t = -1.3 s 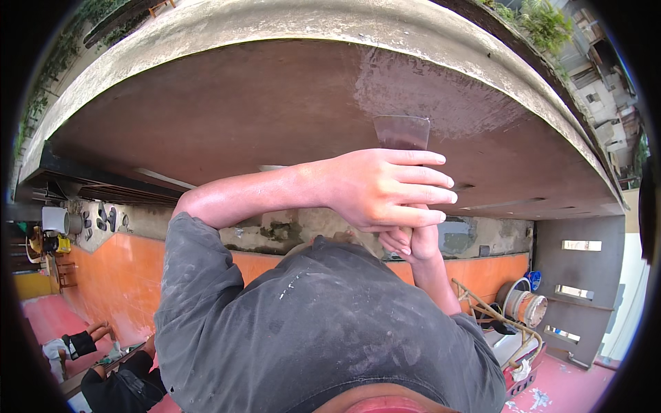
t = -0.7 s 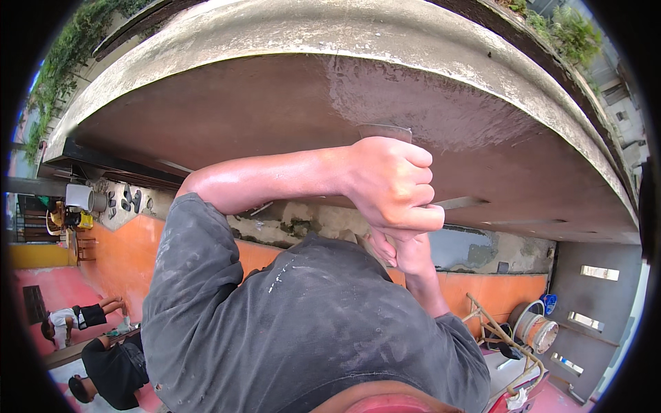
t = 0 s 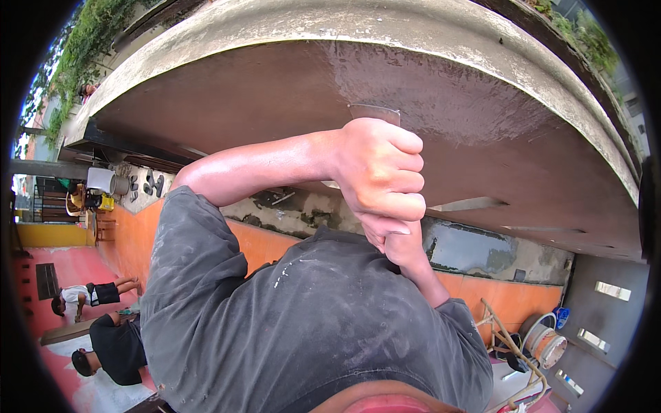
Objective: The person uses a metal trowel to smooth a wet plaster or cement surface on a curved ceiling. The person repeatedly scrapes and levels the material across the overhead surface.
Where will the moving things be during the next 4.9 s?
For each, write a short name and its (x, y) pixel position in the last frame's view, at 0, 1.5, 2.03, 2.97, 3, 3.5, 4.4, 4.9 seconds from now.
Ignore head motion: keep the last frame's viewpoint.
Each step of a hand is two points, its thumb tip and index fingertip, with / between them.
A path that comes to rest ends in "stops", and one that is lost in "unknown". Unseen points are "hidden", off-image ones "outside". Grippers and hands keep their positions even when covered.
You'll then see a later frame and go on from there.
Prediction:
metal scraper with wooden handle: (379, 160) (371, 160) (368, 157) (401, 210) (398, 207) (404, 181) (327, 177) (342, 214)
left hand: (410, 225)/(386, 192) (398, 224)/(380, 189) (391, 219)/(376, 183) (367, 195)/(389, 195) (370, 185)/(398, 190) (397, 131)/(425, 162) (323, 180)/(365, 167) (333, 197)/(359, 210)
right hand: (378, 204)/(373, 227) (366, 194)/(354, 202) (365, 186)/(347, 200) (399, 235)/(384, 220) (398, 231)/(383, 219) (408, 197)/(411, 206) (340, 200)/(328, 203) (352, 242)/(350, 238)

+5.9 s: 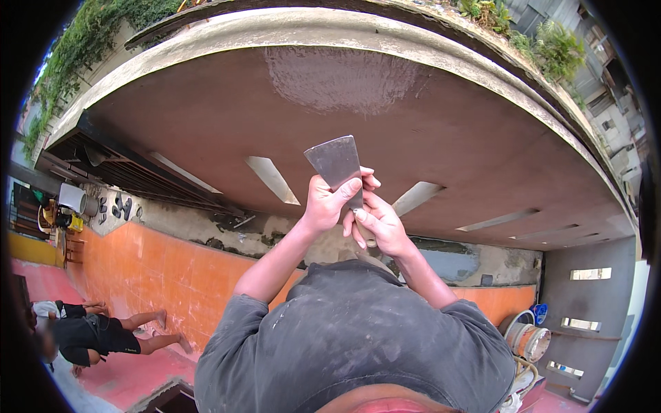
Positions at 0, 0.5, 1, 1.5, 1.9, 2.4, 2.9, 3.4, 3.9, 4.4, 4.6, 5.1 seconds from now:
metal scraper with wooden handle: (347, 188) (403, 162) (394, 154) (393, 144) (399, 155) (398, 151) (394, 138) (394, 131) (393, 132) (303, 168) (281, 184) (252, 169)
left hand: (355, 181)/(368, 172) (402, 125)/(412, 134) (391, 119)/(403, 130) (387, 104)/(396, 119) (398, 113)/(403, 128) (395, 108)/(401, 125) (394, 95)/(398, 113) (392, 91)/(398, 106) (396, 89)/(402, 108) (293, 174)/(303, 169) (274, 192)/(278, 183) (287, 209)/(260, 185)
right hand: (358, 209)/(343, 190) (417, 172)/(404, 177) (405, 173)/(402, 188) (403, 160)/(402, 178) (409, 167)/(408, 184) (407, 166)/(404, 180) (405, 157)/(399, 170) (406, 150)/(401, 161) (405, 148)/(398, 159) (319, 186)/(297, 178) (296, 200)/(274, 191) (260, 186)/(249, 177)

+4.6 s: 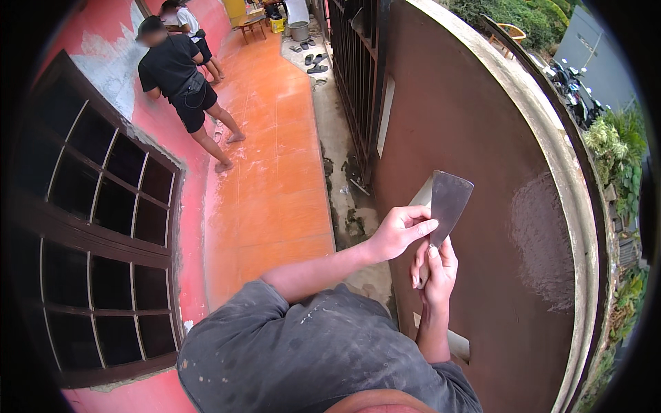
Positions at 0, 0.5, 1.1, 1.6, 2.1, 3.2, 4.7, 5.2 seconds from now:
metal scraper with wooden handle: (440, 226) (439, 191) (462, 202) (478, 227) (481, 221) (491, 217) (496, 206) (504, 200)
left hand: (432, 223)/(439, 223) (417, 238)/(426, 203) (442, 235)/(456, 221) (442, 267)/(467, 254) (454, 269)/(474, 264) (461, 269)/(479, 266) (466, 259)/(484, 257) (473, 258)/(491, 254)
right hand: (433, 246)/(430, 221) (428, 206)/(431, 192) (463, 201)/(462, 199) (475, 223)/(505, 202) (490, 208)/(510, 191) (499, 208)/(520, 183) (502, 201)/(522, 171) (512, 193)/(532, 167)

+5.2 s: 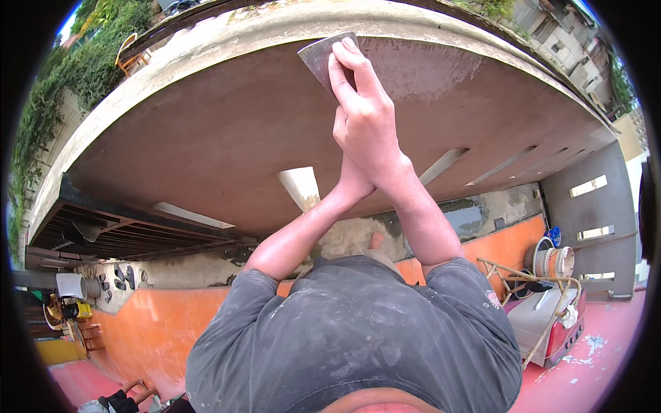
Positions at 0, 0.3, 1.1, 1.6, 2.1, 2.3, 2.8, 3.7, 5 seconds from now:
metal scraper with wooden handle: (347, 103) (361, 139) (368, 173) (437, 128) (400, 144) (397, 145) (403, 145) (416, 150) (416, 144)
left hand: (394, 148)/(389, 127) (395, 172)/(388, 149) (390, 209)/(385, 205) (410, 158)/(407, 145) (378, 120)/(403, 132) (368, 114)/(399, 134) (367, 116)/(407, 136) (384, 121)/(420, 140) (374, 112)/(417, 130)
right hand: (351, 93)/(333, 59) (362, 130)/(351, 100) (386, 170)/(393, 141) (430, 151)/(419, 130) (415, 156)/(399, 163) (407, 158)/(393, 163) (410, 160)/(411, 173) (419, 172)/(426, 182) (418, 166)/(423, 176)

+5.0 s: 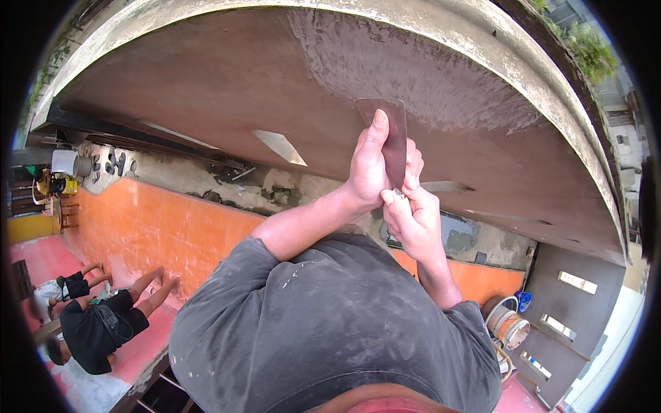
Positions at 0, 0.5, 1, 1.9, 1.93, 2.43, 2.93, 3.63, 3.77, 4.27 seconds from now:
metal scraper with wooden handle: (393, 168) (398, 177) (394, 170) (317, 123) (313, 126) (321, 178) (419, 179) (448, 166) (446, 165) (431, 164)
left hand: (361, 106)/(399, 156) (370, 114)/(405, 167) (367, 107)/(400, 159) (284, 68)/(322, 115) (284, 73)/(321, 118) (319, 155)/(339, 168) (401, 206)/(415, 186) (423, 233)/(431, 173) (417, 234)/(429, 171) (416, 204)/(427, 166)
right hand: (384, 193)/(386, 206) (391, 200)/(390, 209) (385, 193)/(384, 201) (316, 150)/(319, 166) (314, 156)/(316, 171) (319, 208)/(331, 174) (407, 206)/(443, 180) (435, 191)/(470, 167) (429, 193)/(466, 168) (431, 162)/(460, 134)

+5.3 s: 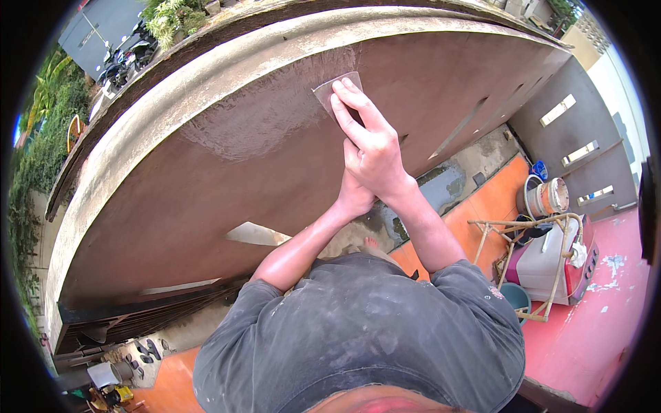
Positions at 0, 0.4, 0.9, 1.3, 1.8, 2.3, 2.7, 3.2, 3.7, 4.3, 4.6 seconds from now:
metal scraper with wooden handle: (353, 134) (352, 124) (355, 120) (355, 128) (355, 121) (353, 120) (352, 113) (354, 108) (353, 112) (352, 166) (370, 163)
left hand: (387, 170)/(380, 144) (387, 166)/(382, 141) (388, 165)/(385, 140) (390, 162)/(389, 143) (395, 162)/(388, 135) (393, 165)/(387, 135) (395, 161)/(390, 132) (396, 157)/(392, 129) (391, 143)/(393, 132) (378, 188)/(374, 179) (394, 197)/(391, 193)
right hand: (352, 125)/(333, 99) (355, 122)/(330, 91) (358, 124)/(334, 93) (360, 122)/(335, 92) (360, 122)/(331, 86) (358, 121)/(329, 86) (359, 116)/(328, 80) (359, 111)/(332, 75) (358, 106)/(330, 67) (347, 168)/(350, 126) (368, 186)/(349, 164)

